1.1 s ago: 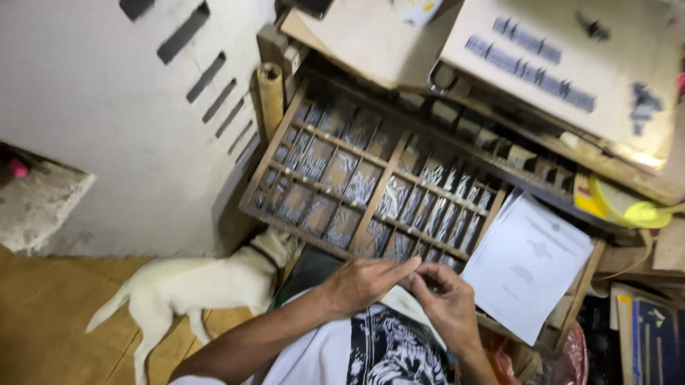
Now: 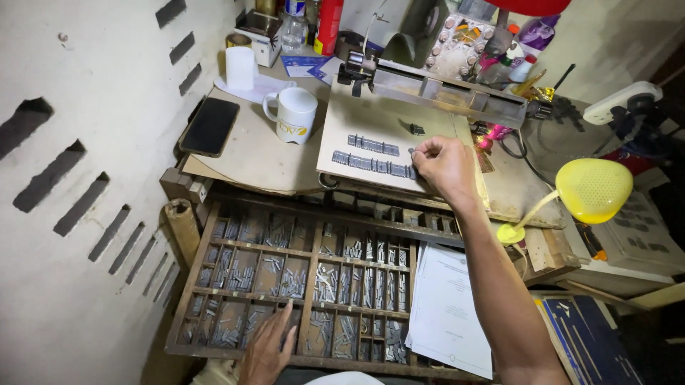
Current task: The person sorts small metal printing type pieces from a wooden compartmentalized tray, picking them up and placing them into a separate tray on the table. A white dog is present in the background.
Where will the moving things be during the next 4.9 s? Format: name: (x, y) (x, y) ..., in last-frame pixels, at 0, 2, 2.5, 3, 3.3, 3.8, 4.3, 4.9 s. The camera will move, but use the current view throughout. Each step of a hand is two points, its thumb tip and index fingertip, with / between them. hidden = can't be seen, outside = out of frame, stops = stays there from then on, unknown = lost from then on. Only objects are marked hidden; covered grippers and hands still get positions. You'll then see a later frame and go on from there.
stack of white printed papers: (449, 310) (449, 310) (449, 310) (449, 310) (449, 310) (449, 310) (462, 300) (462, 298)
left hand: (294, 332)/(289, 302) (236, 133)/(211, 106) (257, 242)/(256, 220) (247, 331)/(248, 308) (246, 329)/(247, 305) (256, 326)/(256, 304) (261, 325)/(261, 305) (262, 324)/(263, 305)
right hand: (415, 157)/(413, 157) (414, 376)/(414, 367) unknown

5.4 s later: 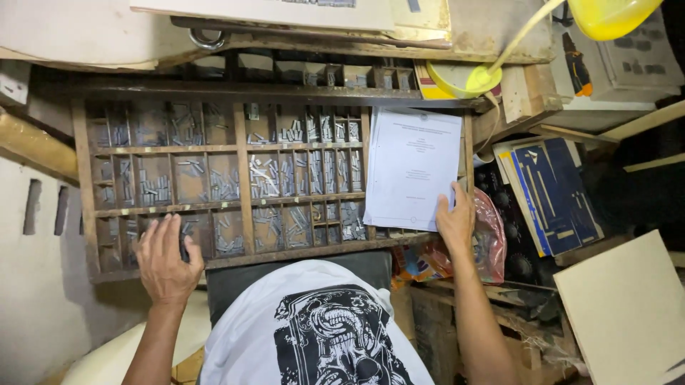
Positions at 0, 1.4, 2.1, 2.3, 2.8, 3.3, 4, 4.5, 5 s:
left hand: (186, 237)/(179, 217) (182, 240)/(175, 219) (183, 239)/(174, 217) (187, 239)/(173, 216) (191, 240)/(173, 216) (189, 238)/(174, 214) (184, 242)/(168, 217) (194, 236)/(177, 214) (310, 252)/(310, 239)
right hand: (441, 197)/(452, 184) (430, 196)/(434, 186) (376, 206)/(372, 205) (380, 208)/(375, 209) (381, 208)/(376, 208) (373, 208)/(372, 208) (337, 180)/(336, 169) (354, 199)/(349, 194) (344, 234)/(349, 210)

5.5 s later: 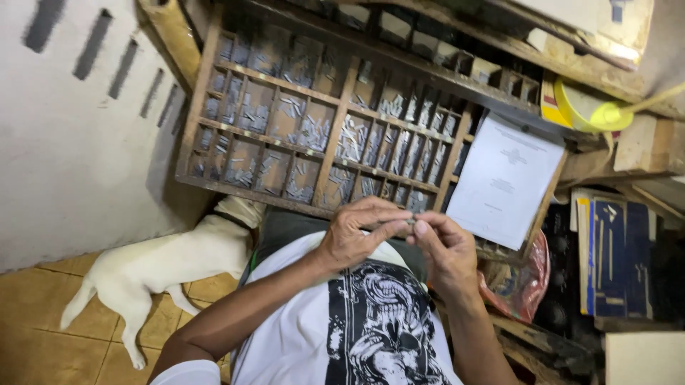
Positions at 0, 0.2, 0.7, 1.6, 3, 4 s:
left hand: (407, 226)/(410, 215) (400, 228)/(405, 217) (365, 220)/(376, 207) (308, 217)/(309, 202) (186, 227)/(166, 212) (269, 227)/(267, 212)
right hand: (419, 224)/(418, 214) (412, 221)/(398, 219) (368, 158)/(371, 156) (381, 180)/(378, 174) (222, 174)/(225, 172) (297, 204)/(292, 202)

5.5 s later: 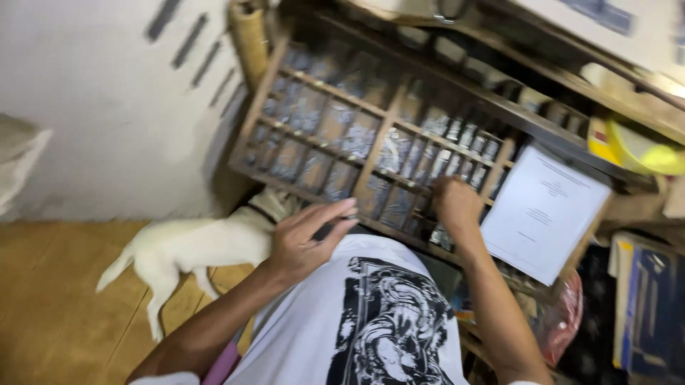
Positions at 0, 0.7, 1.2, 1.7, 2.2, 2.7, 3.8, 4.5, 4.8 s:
small row of metal type pieces: hidden (352, 222) (352, 222) (360, 222) (396, 225) (396, 225) (394, 232) stops
single metal type piece: hidden hidden hidden (428, 207) (405, 221) hidden hidden hidden hidden
left hand: (352, 218)/(356, 202) (355, 224)/(354, 203) (354, 224)/(353, 203) (359, 227)/(363, 210) (383, 228)/(393, 214) (385, 230)/(393, 211) (385, 233)/(397, 218) stops
right hand: (436, 190)/(437, 189) (438, 190)/(437, 192) (440, 189)/(441, 191) (433, 213)/(436, 205) (412, 229)/(412, 222) (406, 232)/(403, 222) (399, 236)/(395, 237) (397, 235)/(393, 236) (400, 238)/(396, 230)

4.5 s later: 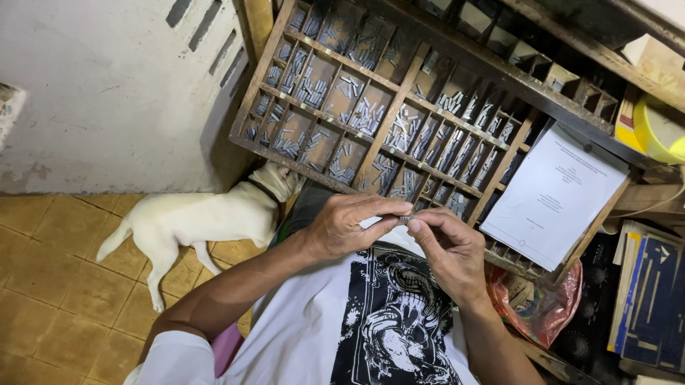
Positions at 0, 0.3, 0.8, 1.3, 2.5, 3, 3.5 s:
small row of metal type pieces: (405, 218) (402, 217) (363, 198) hidden (256, 161) (354, 181) (419, 198)
single metal type piece: hidden hidden hidden hidden hidden (415, 176) (434, 199)
left hand: (395, 218)/(410, 205) (392, 217)/(406, 202) (359, 204)/(363, 182) (262, 178)/(261, 165) (255, 165)/(249, 149) (353, 182)/(362, 164) (412, 203)/(421, 185)
right hand: (408, 220)/(403, 220) (411, 222)/(407, 213) (371, 202)/(367, 201) (279, 131)/(279, 135) (271, 117)/(276, 119) (420, 175)/(415, 164) (447, 206)/(439, 198)

